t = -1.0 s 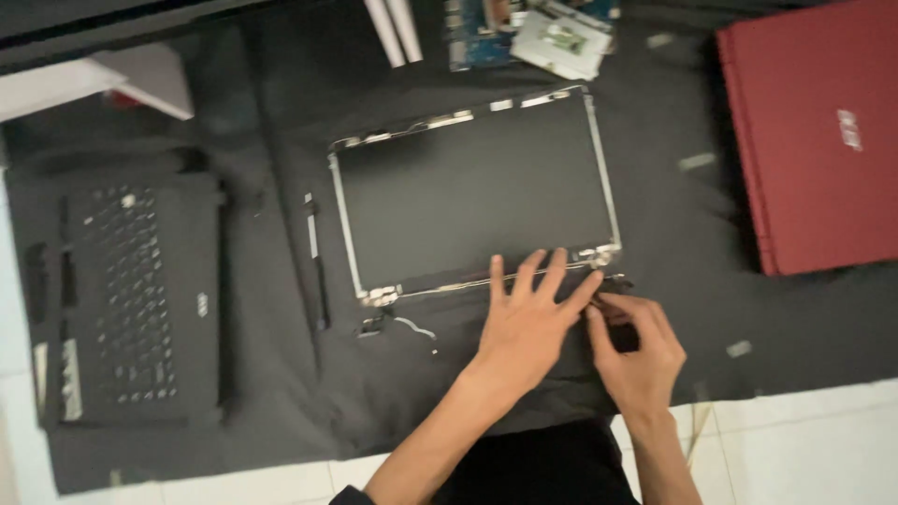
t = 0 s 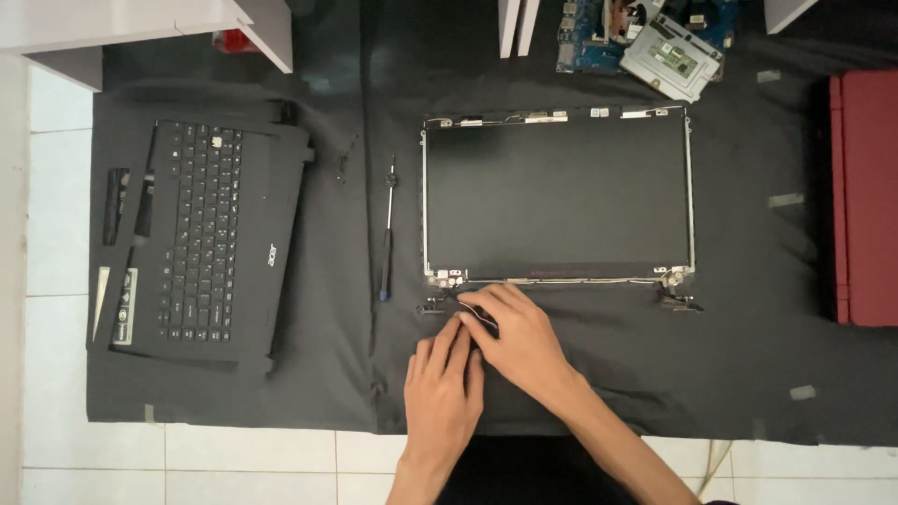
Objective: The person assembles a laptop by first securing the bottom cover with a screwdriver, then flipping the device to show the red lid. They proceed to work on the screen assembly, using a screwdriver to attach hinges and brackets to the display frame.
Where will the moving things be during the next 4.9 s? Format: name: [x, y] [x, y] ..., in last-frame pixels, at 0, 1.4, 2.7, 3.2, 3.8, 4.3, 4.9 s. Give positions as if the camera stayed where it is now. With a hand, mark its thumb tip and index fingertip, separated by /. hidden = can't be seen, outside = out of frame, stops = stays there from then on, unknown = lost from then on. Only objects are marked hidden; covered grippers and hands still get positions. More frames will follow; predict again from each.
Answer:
left hand: [476, 353]/[465, 323] [466, 348]/[452, 310] [475, 342]/[469, 304] [422, 302]/[404, 270] [434, 291]/[425, 266] [434, 292]/[424, 265] [382, 272]/[368, 259]
right hand: [467, 317]/[465, 298] [475, 316]/[466, 303] [514, 332]/[499, 308] [738, 250]/[744, 237] [695, 232]/[704, 211] [700, 232]/[705, 216] [703, 233]/[709, 221]

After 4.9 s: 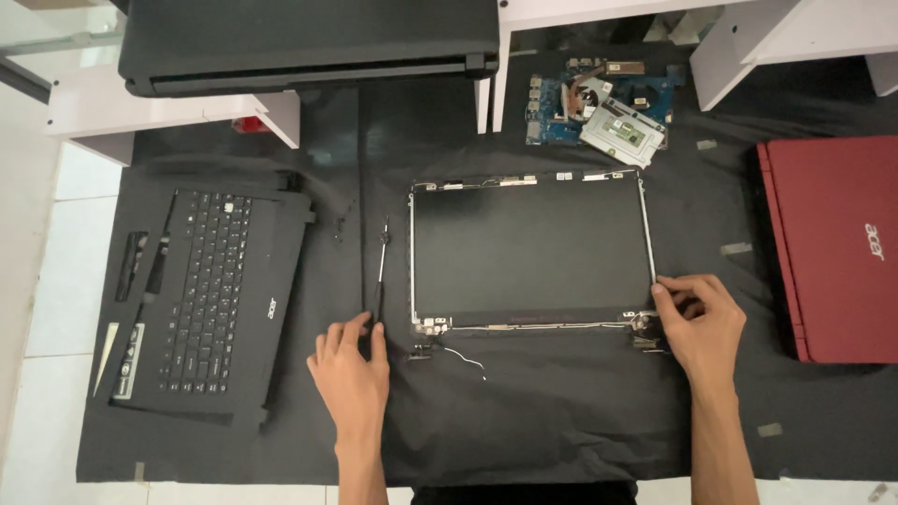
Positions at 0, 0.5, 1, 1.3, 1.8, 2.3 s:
left hand: [377, 327]/[365, 315] [379, 321]/[367, 313] [380, 319]/[368, 309] [379, 319]/[368, 309] [300, 345]/[290, 337] [223, 402]/[173, 422]
right hand: [659, 287]/[662, 277] [658, 285]/[661, 277] [656, 294]/[665, 276] [655, 292]/[665, 274] [628, 276]/[639, 251] [526, 296]/[529, 270]

